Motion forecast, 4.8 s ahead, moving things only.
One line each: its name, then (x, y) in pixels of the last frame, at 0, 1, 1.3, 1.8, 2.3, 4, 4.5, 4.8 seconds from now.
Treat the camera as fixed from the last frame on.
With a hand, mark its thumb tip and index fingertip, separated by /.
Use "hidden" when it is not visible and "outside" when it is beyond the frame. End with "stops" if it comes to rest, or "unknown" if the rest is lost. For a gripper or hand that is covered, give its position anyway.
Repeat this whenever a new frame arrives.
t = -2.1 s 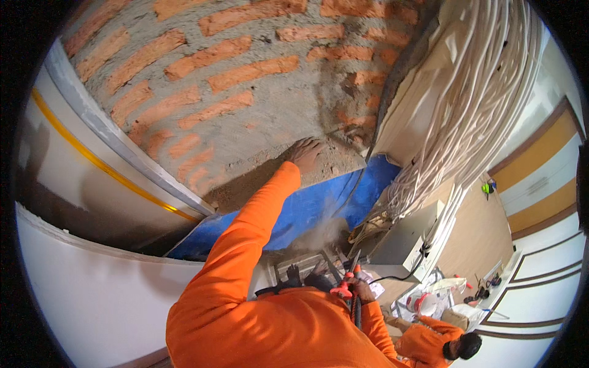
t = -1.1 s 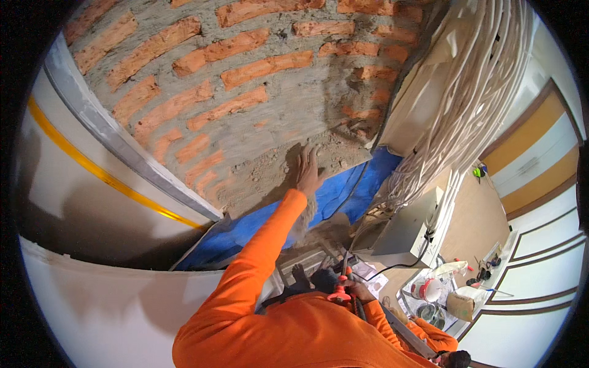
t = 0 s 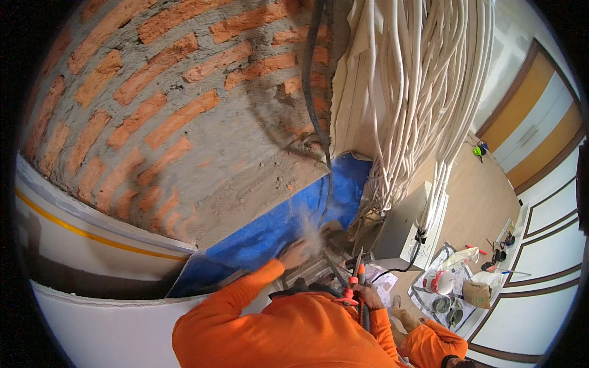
chisel with red hand guard: (351, 290) (326, 229) (329, 179) (331, 175) (334, 167) (317, 158) (316, 157) (311, 161)
hammer with orange and black handle: (363, 293) (369, 255) (378, 261) (372, 252) (351, 234) (329, 225) (321, 229) (320, 233)
left hand: (309, 255)/(312, 243) (328, 211)/(331, 221) (331, 160)/(332, 168) (330, 154)/(331, 164) (328, 149)/(328, 155) (323, 150)/(324, 150) (319, 147)/(322, 149) (316, 147)/(319, 148)
right hand: (351, 286)/(351, 282) (363, 252)/(361, 256) (371, 260)/(372, 269) (370, 252)/(365, 256) (336, 230)/(341, 220) (328, 230)/(322, 228) (319, 237)/(314, 237) (319, 240)/(316, 228)

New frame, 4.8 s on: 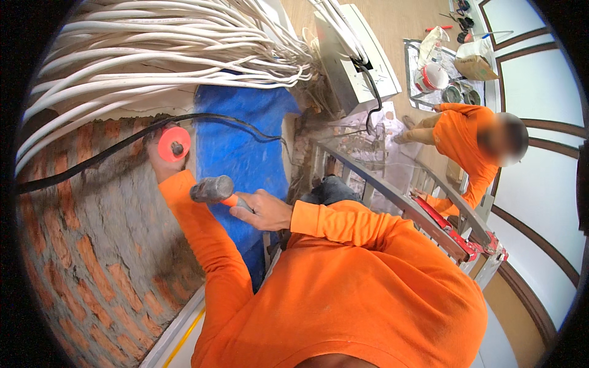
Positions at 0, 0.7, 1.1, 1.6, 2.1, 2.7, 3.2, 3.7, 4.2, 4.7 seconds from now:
chisel with red hand guard: (174, 144) (187, 179) (246, 219) (264, 252) (274, 267) (293, 268) (287, 269) (279, 259) (293, 225) (297, 200)
hammer with orange and black handle: (232, 200) (241, 203) (261, 195) (360, 146) (373, 175) (375, 171) (379, 178) (380, 185) (343, 195) (308, 209)
left hand: (162, 132)/(167, 128) (178, 165)/(184, 171) (239, 202)/(243, 209) (257, 240)/(263, 244) (263, 257)/(272, 259) (281, 259)/(287, 259) (275, 257)/(283, 257) (275, 248)/(280, 249) (292, 212)/(281, 200) (303, 183)/(312, 191)
right hand: (233, 211)/(227, 197) (240, 216)/(242, 210) (254, 206)/(258, 200) (336, 120)/(342, 129) (353, 165)/(359, 165) (356, 164)/(360, 165) (363, 170)/(364, 175) (365, 177)/(366, 181) (332, 190)/(334, 192) (300, 207)/(304, 209)

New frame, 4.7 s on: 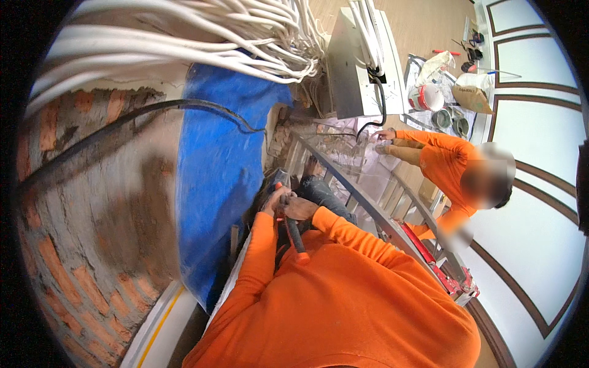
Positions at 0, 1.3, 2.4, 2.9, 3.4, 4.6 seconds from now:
chisel with red hand guard: (279, 204) (282, 186) (261, 196) (261, 184) (271, 159) (281, 143)
hammer with orange and black handle: (289, 216) (277, 186) (254, 199) (257, 184) (267, 159) (278, 140)
left hand: (288, 187)/(296, 197) (286, 172)/(287, 174) (263, 186)/(265, 187) (269, 172)/(268, 176) (280, 148)/(280, 151) (287, 134)/(286, 135)
right hand: (282, 214)/(285, 215) (357, 195)/(361, 187) (355, 195)/(365, 196) (351, 194)/(359, 196) (352, 195)/(360, 198) (360, 198)/(365, 205)

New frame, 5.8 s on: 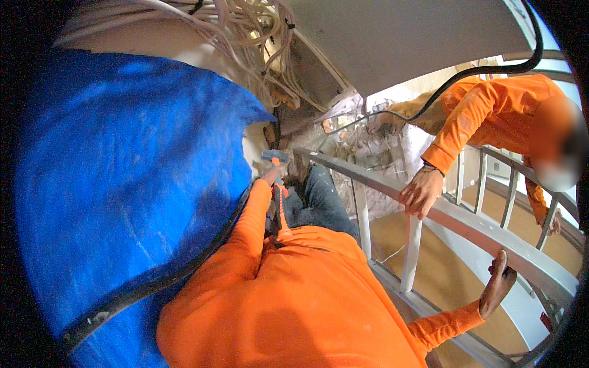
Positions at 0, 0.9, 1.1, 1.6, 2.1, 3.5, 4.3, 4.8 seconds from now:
chisel with red hand guard: (283, 190) hidden hidden hidden hidden (267, 197) (289, 232) (290, 236)
hammer with orange and black handle: (279, 189) (284, 186) (285, 187) (284, 191) (286, 189) (259, 193) (278, 233) (278, 237)
aluminium folding ladder: (446, 216) (469, 212) (469, 210) (458, 196) (462, 194) (467, 199) stops
left hand: (285, 169)/(282, 172) (293, 173)/(291, 177) (294, 175)/(291, 179) (291, 178)/(288, 182) (291, 179)/(287, 181) (270, 178)/(270, 179) (287, 215)/(288, 212) (287, 219)/(288, 215)
right hand: (507, 251)/(501, 256) (556, 245)/(551, 247) (556, 243)/(552, 243) (557, 234)/(548, 236) (556, 231)/(543, 230) (551, 230)/(546, 230) (544, 222)/(547, 232) (527, 221)/(541, 226)

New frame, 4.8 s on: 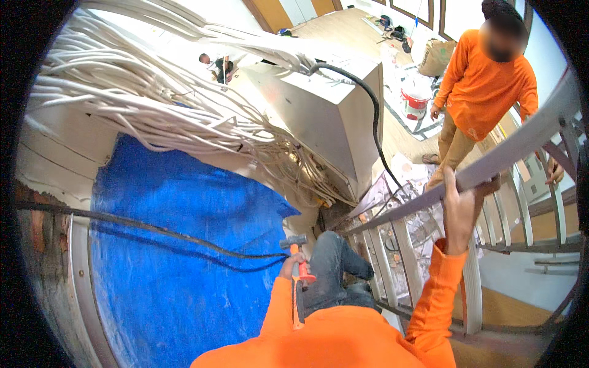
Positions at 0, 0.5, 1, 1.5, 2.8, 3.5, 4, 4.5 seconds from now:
chisel with red hand guard: (305, 274) (319, 258) (322, 257) (331, 264) (311, 277) (317, 263) (308, 240) (313, 230)
hammer with orange and black handle: (295, 274) (308, 262) (312, 263) (322, 268) (302, 279) (310, 261) (301, 236) (312, 222)
left hand: (301, 260)/(303, 259) (315, 242)/(317, 242) (315, 239)/(317, 241) (325, 249)/(327, 250) (304, 260)/(306, 260) (316, 244)/(319, 246) (320, 227)/(320, 230) (329, 224)/(326, 226)
right hand: (450, 171)/(490, 167) (444, 211)/(487, 199) (435, 204)/(450, 202) (441, 201)/(460, 193) (439, 197)/(462, 189) (435, 196)/(459, 192) (433, 199)/(455, 198) (434, 198)/(458, 201)

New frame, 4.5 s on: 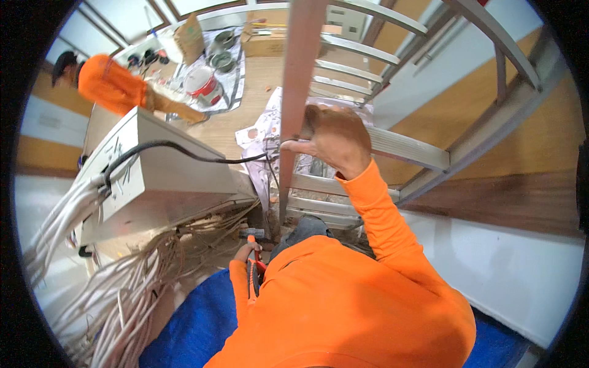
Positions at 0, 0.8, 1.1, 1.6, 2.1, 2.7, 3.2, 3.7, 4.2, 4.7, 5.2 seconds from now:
chisel with red hand guard: (260, 264) (278, 254) (278, 253) (282, 265) (281, 269) (281, 264) (276, 237) (263, 230) (249, 223) (253, 215) (259, 208)
hammer with orange and black handle: (252, 262) (275, 258) (274, 257) (277, 268) (275, 271) (275, 266) (271, 239) (259, 214) (248, 220) (249, 211) (252, 205)
aluminium folding ladder: (341, 120) (341, 120) (341, 120) (341, 120) (341, 120) (345, 113) (372, 138) (349, 181) stops
left hand: (261, 246)/(261, 249) (269, 240)/(272, 240) (268, 240)/(270, 241) (272, 252)/(273, 251) (272, 258)/(273, 257) (273, 250)/(274, 250) (276, 224)/(274, 224) (269, 203)/(267, 205) (260, 208)/(257, 212) (262, 200)/(261, 204) (267, 197)/(266, 197)
right hand: (289, 144)/(309, 119) (301, 135)/(311, 107) (290, 140)/(305, 114) (317, 190)/(321, 177) (361, 194)/(346, 192) (403, 179)/(392, 175) (417, 184)/(408, 184) (425, 192)/(423, 190) (424, 193)/(423, 191) (419, 184)/(414, 189) (422, 187)/(417, 190)

